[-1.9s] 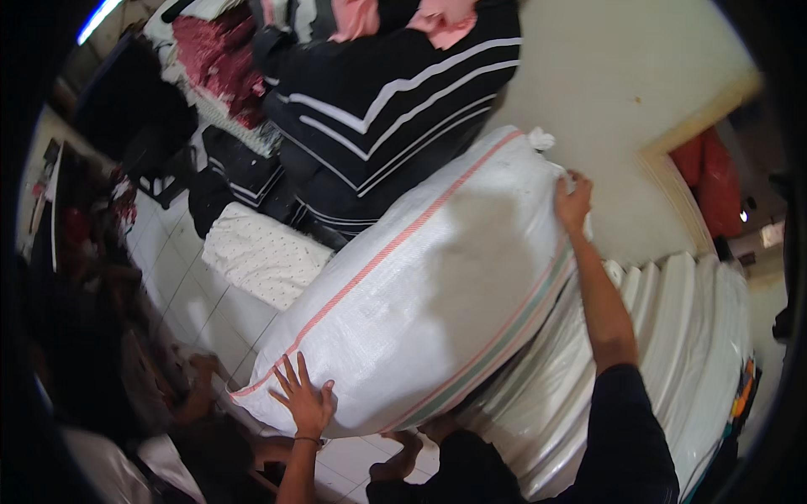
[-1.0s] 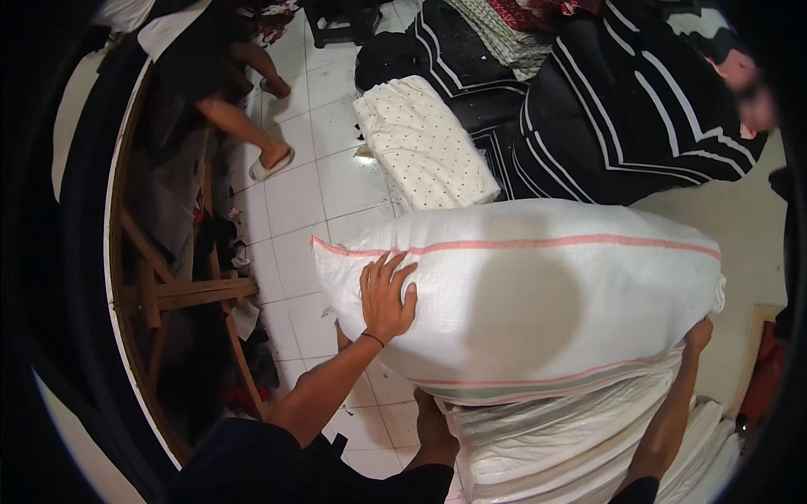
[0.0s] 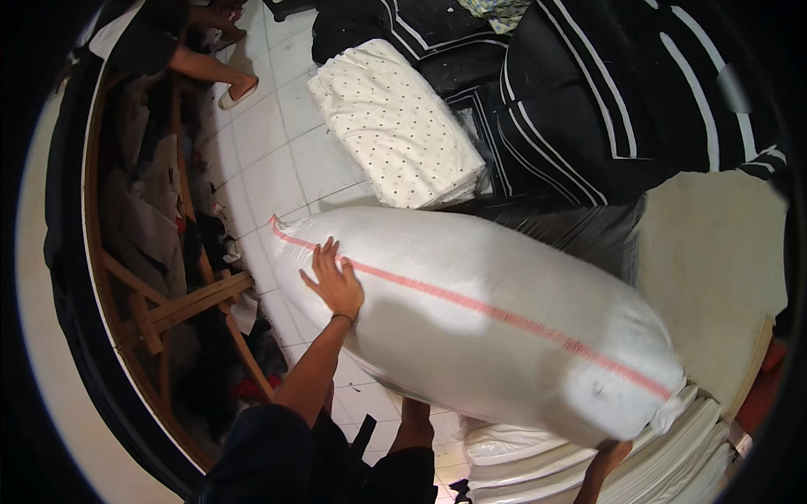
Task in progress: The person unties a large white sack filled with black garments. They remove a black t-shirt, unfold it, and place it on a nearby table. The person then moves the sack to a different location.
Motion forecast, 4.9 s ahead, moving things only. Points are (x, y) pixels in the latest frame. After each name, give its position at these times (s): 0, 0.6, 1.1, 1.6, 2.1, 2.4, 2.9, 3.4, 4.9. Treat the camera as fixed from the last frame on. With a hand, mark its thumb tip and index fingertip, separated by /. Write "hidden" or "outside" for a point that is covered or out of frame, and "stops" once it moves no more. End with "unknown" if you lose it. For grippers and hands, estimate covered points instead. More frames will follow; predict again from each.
large white striped sack: (485, 318) (440, 311) (321, 380) (359, 434) (366, 405) (358, 384) (376, 353) (368, 369) (346, 472)
white tie string: hidden hidden (364, 500) (384, 503) (371, 450) (389, 420) (433, 390) (373, 371) (367, 485)
left hand: (346, 261)/(336, 245) (356, 252)/(345, 236) (229, 345)/(257, 315) (298, 411)/(288, 389) (237, 361)/(234, 351) (240, 332)/(238, 322) outside/(333, 503) outside (368, 459)/(362, 451)
right hand: (628, 434)/(616, 430) (626, 461)/(605, 468) (220, 448)/(228, 431) (564, 411)/(551, 406) (498, 421)/(490, 416) (501, 417)/(496, 412) (525, 344)/(521, 338) (489, 337)/(492, 330) (412, 469)/(413, 477)

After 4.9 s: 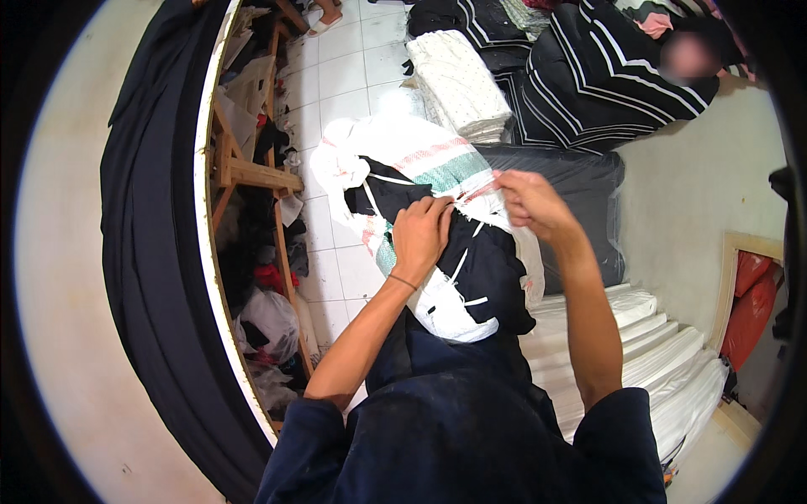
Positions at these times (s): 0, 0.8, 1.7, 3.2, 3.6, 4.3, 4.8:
left hand: (450, 211)/(448, 201) (451, 215)/(449, 210) (476, 242)/(474, 234) (507, 294)/(507, 282) (520, 300)/(529, 287) (522, 298)/(523, 293) (519, 296)/(519, 284)
right hand: (497, 175)/(495, 191) (461, 213)/(463, 201) (472, 304)/(475, 277) (535, 298)/(536, 294) (538, 300)/(544, 289) (532, 307)/(536, 300) (529, 302)/(532, 295)

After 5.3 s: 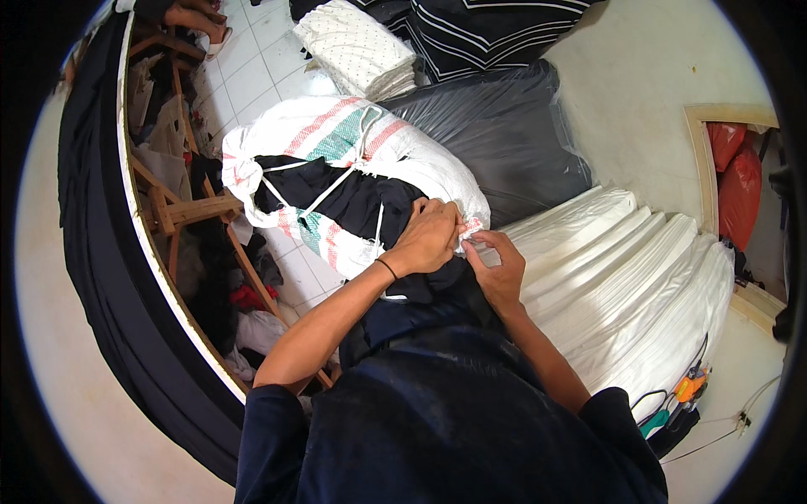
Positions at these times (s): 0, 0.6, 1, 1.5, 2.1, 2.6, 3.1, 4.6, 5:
large white striped sack: (357, 189) (356, 188) (356, 187) (357, 188) (360, 183) (362, 190) (365, 191) (374, 190) (352, 193)
left hand: (459, 231)/(455, 225) (453, 241)/(464, 226) (448, 236)/(457, 216) (441, 229)/(453, 219) (451, 222)/(456, 210) (444, 235)/(445, 218) (442, 217)/(424, 220) (257, 128)/(250, 90) (359, 178)/(347, 163)
right hand: (468, 244)/(477, 236) (465, 240)/(470, 229) (461, 238)/(467, 231) (460, 239)/(468, 228) (462, 236)/(470, 227) (494, 244)/(508, 227) (511, 198)/(513, 192) (423, 204)/(426, 161) (397, 249)/(405, 239)

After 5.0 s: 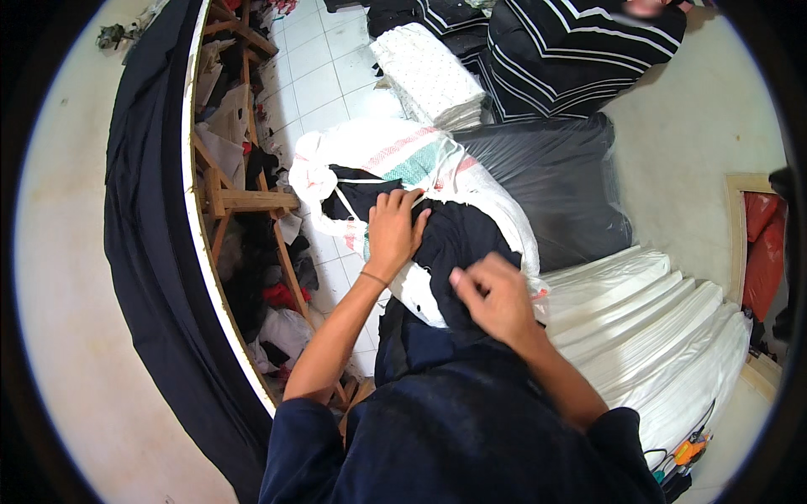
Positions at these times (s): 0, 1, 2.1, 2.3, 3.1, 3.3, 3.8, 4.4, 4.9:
large white striped sack: (419, 220) (416, 217) (410, 214) (408, 215) (412, 214) (410, 215) (408, 214) stops
white tie string: (426, 192) (483, 219) (449, 147) (448, 174) (434, 193) (437, 194) (441, 197) (448, 201) (448, 198)
left hand: (427, 208)/(418, 192) (441, 205)/(446, 196) (390, 176)/(386, 168) (417, 204)/(409, 187) (426, 200)/(423, 191) (432, 202)/(425, 194) (432, 203)/(426, 194) (437, 207)/(429, 197) (441, 208)/(432, 196)
right hand: (454, 281)/(462, 273) (565, 258)/(567, 239) (640, 71)/(647, 62) (522, 152)/(528, 141) (440, 195)/(442, 189) (442, 196)/(444, 191) (446, 199)/(448, 194) (455, 203)/(460, 194) (453, 200)/(454, 197)

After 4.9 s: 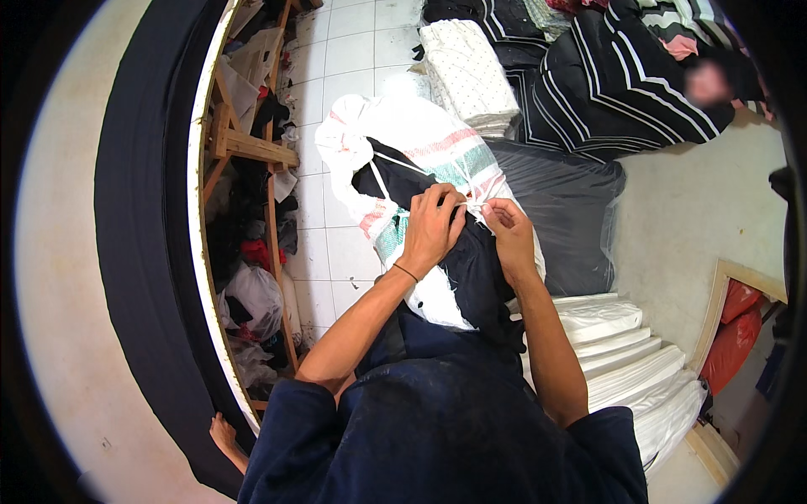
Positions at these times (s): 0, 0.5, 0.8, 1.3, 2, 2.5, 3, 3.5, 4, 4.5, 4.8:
white tie string: (472, 205) (474, 208) (476, 216) (449, 219) (447, 212) (484, 232) (493, 216) (464, 208) (504, 221) (527, 242) (542, 208)
left hand: (467, 214)/(463, 201) (464, 218)/(460, 213) (435, 264)/(438, 272) (314, 201)/(287, 180) (379, 224)/(369, 209) (460, 222)/(467, 202) (457, 208)/(461, 200) (456, 207)/(456, 195) (465, 210)/(466, 199) (460, 197)/(458, 190) (457, 204)/(453, 199)
right hand: (481, 210)/(481, 206) (498, 214)/(495, 216) (510, 203)/(507, 208) (496, 195)/(496, 199) (487, 213)/(495, 234) (537, 333)/(527, 315) (590, 247)/(596, 247) (467, 213)/(475, 213) (588, 250)/(595, 242) (670, 321)/(675, 318) (672, 258)/(680, 257)

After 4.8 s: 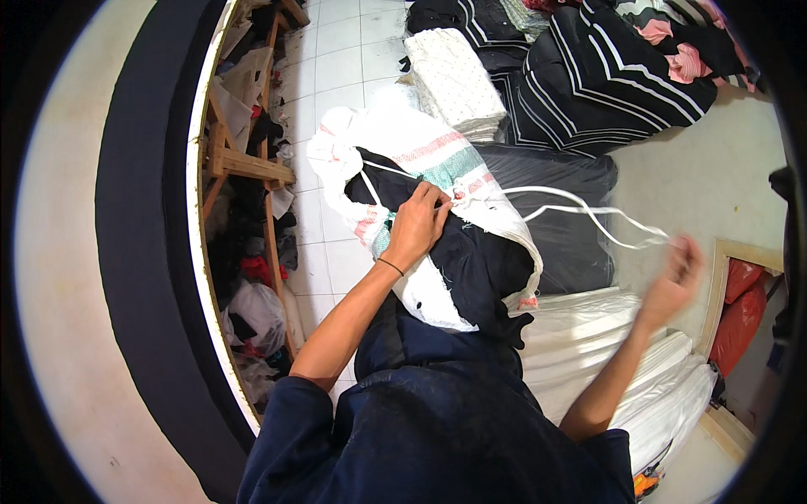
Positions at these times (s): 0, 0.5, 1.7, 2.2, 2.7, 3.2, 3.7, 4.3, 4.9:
white tie string: (530, 202) (469, 199) (449, 198) (463, 214) (475, 227) (465, 232) (457, 229) (449, 215) (447, 215)
left hand: (448, 206)/(443, 202) (452, 212)/(448, 203) (442, 204)/(438, 197) (452, 216)/(456, 203) (460, 224)/(467, 213) (454, 225)/(459, 215) (446, 224)/(446, 211) (424, 223)/(419, 206) (259, 334)/(294, 305)
right hand: (665, 238)/(673, 236) (488, 192)/(488, 192) (447, 205)/(455, 196) (474, 227)/(475, 239) (491, 266)/(508, 282) (483, 246)/(485, 244) (469, 236)/(472, 225) (494, 208)/(495, 206) (566, 223)/(565, 219)

